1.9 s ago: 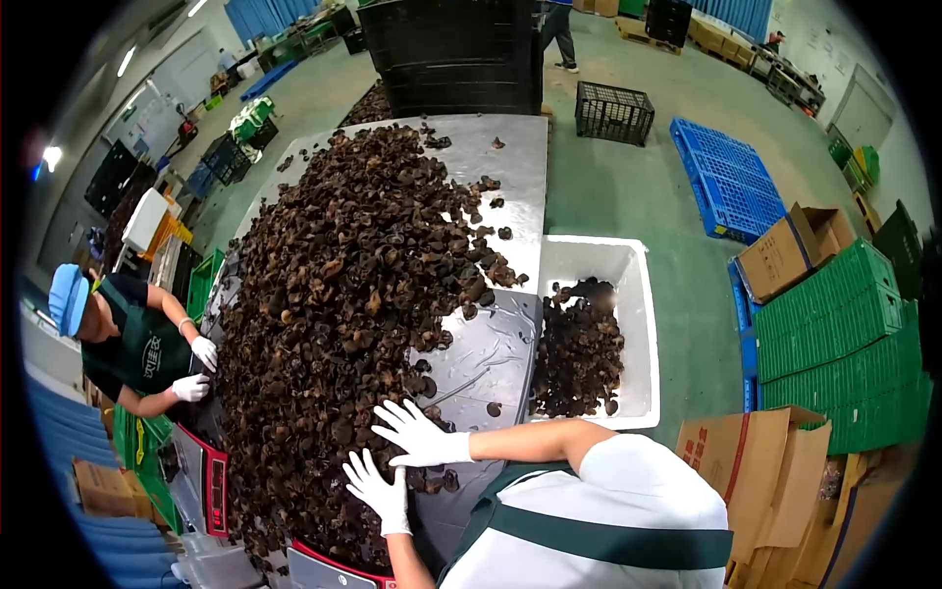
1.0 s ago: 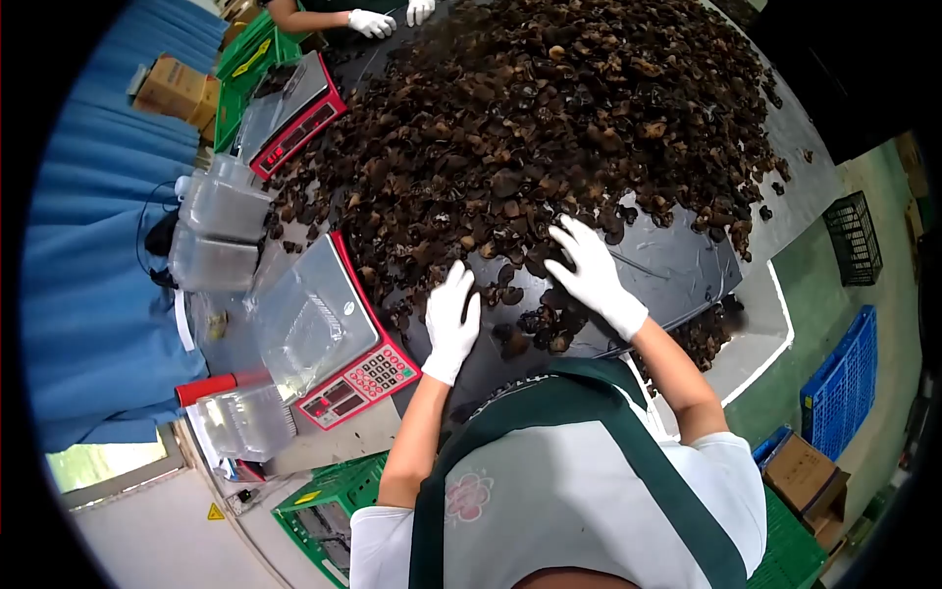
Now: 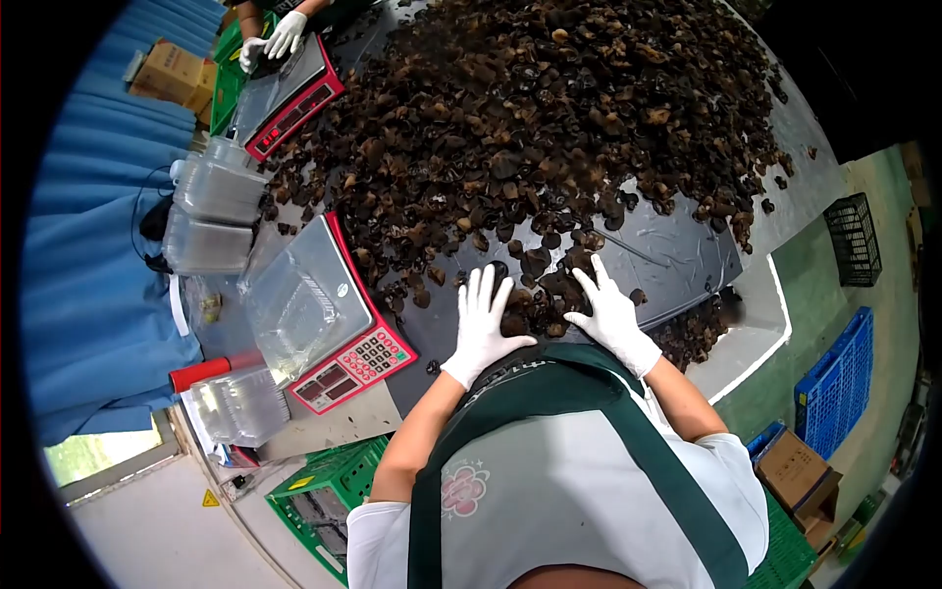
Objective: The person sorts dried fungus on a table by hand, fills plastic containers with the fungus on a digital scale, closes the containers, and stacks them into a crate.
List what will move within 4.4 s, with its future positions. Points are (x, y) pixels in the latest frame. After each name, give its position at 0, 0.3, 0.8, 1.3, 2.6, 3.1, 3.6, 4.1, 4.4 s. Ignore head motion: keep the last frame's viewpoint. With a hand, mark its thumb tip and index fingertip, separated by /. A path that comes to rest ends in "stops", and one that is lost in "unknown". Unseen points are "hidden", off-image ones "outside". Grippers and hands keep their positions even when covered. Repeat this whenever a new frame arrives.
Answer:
handful of dried fungus: (542, 303) (560, 309) (555, 298) (358, 283) (291, 326) stops
handful of dried fungus: hidden hidden hidden hidden (527, 305) (540, 279) (528, 305) (502, 304) (477, 291)
left hand: (529, 343)/(511, 281) (561, 340)/(575, 287) (541, 315)/(552, 289) (367, 294)/(351, 280) (505, 347)/(487, 303) (539, 310)/(518, 246) (536, 325)/(529, 281) (504, 305)/(505, 291) (484, 287)/(478, 276)
right hand: (570, 321)/(577, 270) (572, 327)/(575, 288) (590, 319)/(599, 281) (586, 307)/(593, 272) (576, 318)/(574, 278) (557, 304)/(561, 251) (532, 320)/(525, 280) (540, 281)/(535, 253) (515, 270)/(514, 253)

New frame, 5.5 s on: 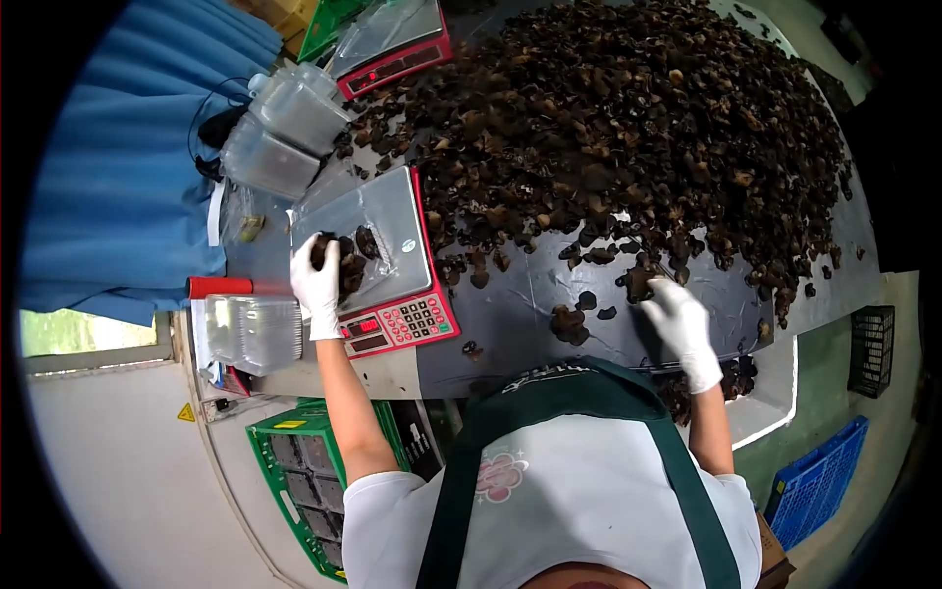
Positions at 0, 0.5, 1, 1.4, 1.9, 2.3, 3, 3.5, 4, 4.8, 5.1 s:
handful of dried fungus: hidden hidden (616, 259) (565, 285) (502, 325) (430, 353) (298, 320) (319, 268) hidden hidden hidden
left hand: (334, 244)/(319, 235) (468, 236)/(457, 216) (599, 271)/(601, 250) (555, 270)/(564, 277) (488, 301)/(507, 295) (415, 328)/(447, 321) (283, 299)/(295, 281) (301, 252)/(305, 242) (255, 276)/(271, 257) (242, 277)/(259, 265) (260, 227)/(277, 221)
right hand: (646, 307)/(653, 284) (575, 329)/(565, 314) (625, 271)/(625, 253) (579, 288)/(581, 269) (546, 333)/(570, 293) (504, 320)/(521, 283) (477, 248)/(487, 241) (328, 268)/(313, 233) (391, 220)/(387, 196) (499, 172)/(499, 153) (499, 187)/(500, 171)

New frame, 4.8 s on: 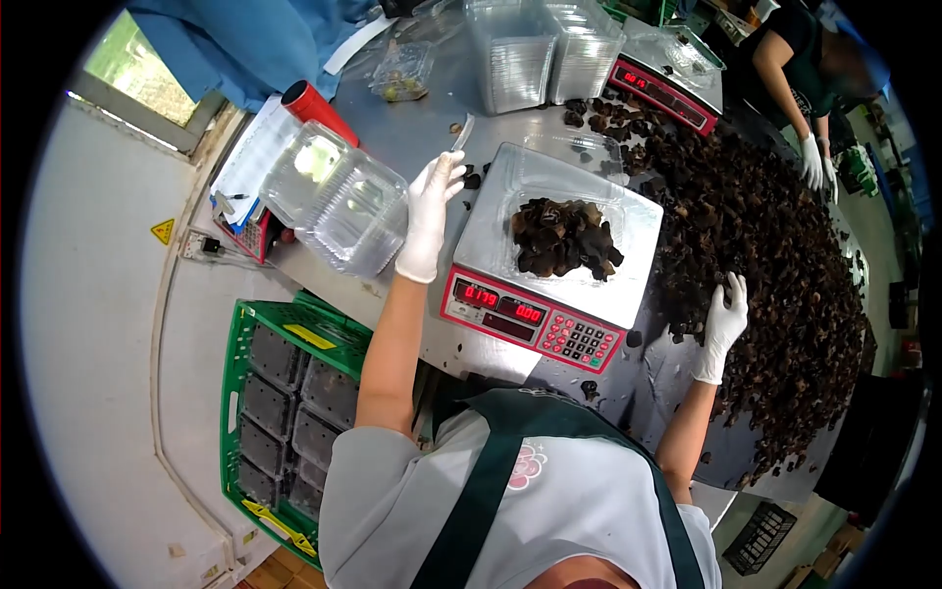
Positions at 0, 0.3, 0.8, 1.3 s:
left hand: (442, 154)/(458, 155) (497, 119)/(496, 125) (518, 195)/(519, 183) (513, 269)/(514, 262)
right hand: (721, 285)/(731, 273) (715, 296)/(722, 285) (677, 270)/(683, 253) (620, 283)/(617, 283)

